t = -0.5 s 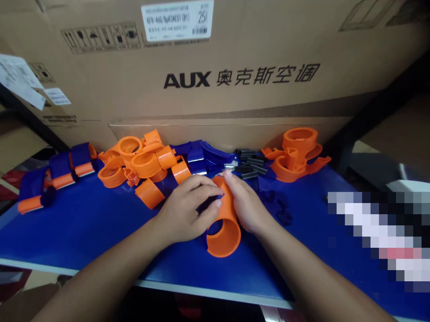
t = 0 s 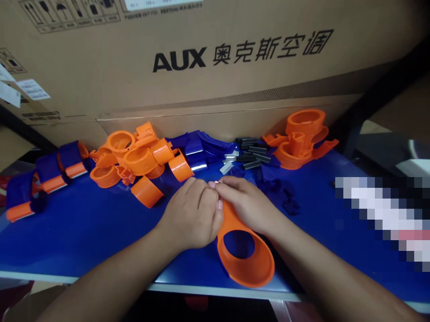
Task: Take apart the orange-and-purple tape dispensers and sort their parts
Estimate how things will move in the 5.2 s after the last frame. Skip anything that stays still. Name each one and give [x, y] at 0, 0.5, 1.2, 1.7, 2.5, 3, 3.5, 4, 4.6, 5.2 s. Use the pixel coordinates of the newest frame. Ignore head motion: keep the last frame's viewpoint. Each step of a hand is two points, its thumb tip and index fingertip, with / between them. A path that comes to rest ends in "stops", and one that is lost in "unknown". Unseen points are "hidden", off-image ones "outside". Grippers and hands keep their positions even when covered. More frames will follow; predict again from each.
orange tape dispenser body: [241, 241] [246, 249] [243, 213] [234, 208] [218, 200] [219, 176] [224, 175] [231, 232] [240, 236] [236, 227]
curved purple dispenser cover: hidden hidden [220, 238] [199, 147] [206, 148] [206, 148] [206, 148] hidden hidden hidden
small purple blade guard: hidden hidden hidden hidden hidden hidden hidden [225, 194] [217, 183] [219, 182]
left hand: [217, 204]/[218, 202] [215, 204]/[218, 205] [219, 202]/[221, 187] [189, 135]/[189, 129] [219, 186]/[222, 161] [215, 185]/[215, 168] [225, 201]/[231, 196] [230, 210]/[235, 181] [216, 203]/[226, 189] [212, 189]/[216, 187]
right hand: [211, 181]/[221, 197] [211, 183]/[226, 203] [234, 157]/[229, 177] unknown

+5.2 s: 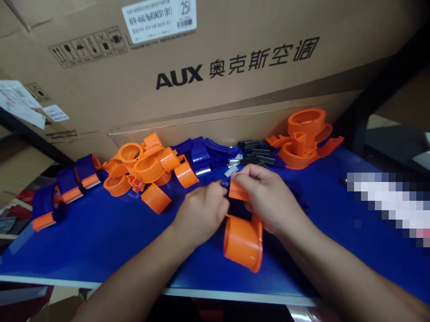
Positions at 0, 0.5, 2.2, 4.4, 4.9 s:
orange tape dispenser body: [243, 229] [248, 229] hidden [124, 155] [124, 155]
orange tape dispenser body: [45, 209] [45, 209] [45, 209] [35, 207] [116, 191]
curved purple dispenser cover: [44, 200] [44, 200] [44, 200] [41, 198] [111, 189]
small purple blade guard: [224, 185] [212, 184] hidden hidden hidden
left hand: [217, 193]/[220, 191] [214, 190]/[220, 178] [238, 160]/[234, 170] [64, 205]/[32, 202] unknown

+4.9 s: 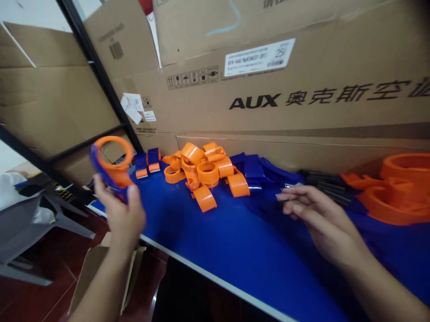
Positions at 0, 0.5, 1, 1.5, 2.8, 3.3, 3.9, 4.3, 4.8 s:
orange tape dispenser body: [192, 182] [305, 196] [315, 198] [291, 188] [300, 194] [339, 187] [327, 189] [328, 198] [314, 196]
curved purple dispenser cover: [187, 180] [286, 196] [293, 194] [272, 196] [267, 192] [314, 171] hidden hidden hidden
small purple blade guard: hidden hidden hidden [298, 225] [306, 233] [328, 225] [307, 228] [296, 230] [294, 235]
right hand: [290, 203]/[285, 191] [302, 191]/[297, 179] [294, 196]/[293, 185] [291, 197]/[289, 180] [297, 210]/[290, 206] [327, 203]/[317, 194] [303, 202]/[302, 192] [290, 201]/[299, 204] [290, 208]/[295, 207]

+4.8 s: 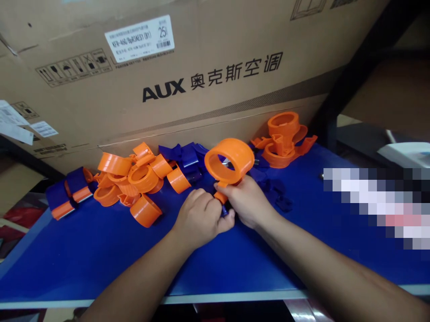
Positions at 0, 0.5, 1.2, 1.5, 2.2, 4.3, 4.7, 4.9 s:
orange tape dispenser body: [228, 168] [251, 154] [296, 139] [290, 139] [279, 139] [86, 196] stops
orange tape dispenser body: [59, 201] [59, 201] [59, 201] [59, 201] [59, 201] [44, 203] outside outside
curved purple dispenser cover: [56, 194] [56, 194] [56, 194] [56, 194] [56, 194] [37, 202] outside outside
small purple blade guard: [224, 210] [211, 182] hidden hidden hidden hidden hidden hidden
black plastic blade holder: hidden [234, 187] [253, 173] [241, 176] [219, 181] hidden hidden hidden
left hand: [231, 210]/[218, 212] [210, 190]/[208, 178] [231, 164]/[232, 163] [239, 160]/[233, 154] [219, 184]/[220, 178] [62, 202]/[43, 203] [7, 239]/outside [25, 270]/outside
right hand: [215, 186]/[219, 184] [230, 169]/[235, 168] [264, 152]/[271, 153] unknown

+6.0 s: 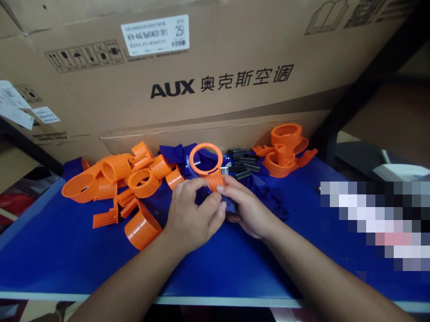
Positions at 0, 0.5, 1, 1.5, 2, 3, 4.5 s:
orange tape dispenser body: [208, 167] [200, 177] [225, 163] [249, 152] [217, 160] hidden [278, 140]
curved purple dispenser cover: [191, 179] [180, 186] [187, 177] [190, 152] hidden hidden hidden
small purple blade guard: [229, 204] [232, 199] [234, 195] [237, 183] [226, 201] hidden hidden
left hand: [220, 203]/[219, 192] [214, 210]/[210, 209] [205, 197]/[212, 184] [186, 157]/[193, 155] [238, 196]/[226, 191] [246, 205]/[235, 179] [227, 166]/[223, 164]
right hand: [215, 186]/[212, 183] [213, 197]/[219, 202] [233, 173]/[224, 183] [245, 165]/[236, 173] [224, 183]/[221, 176] unknown

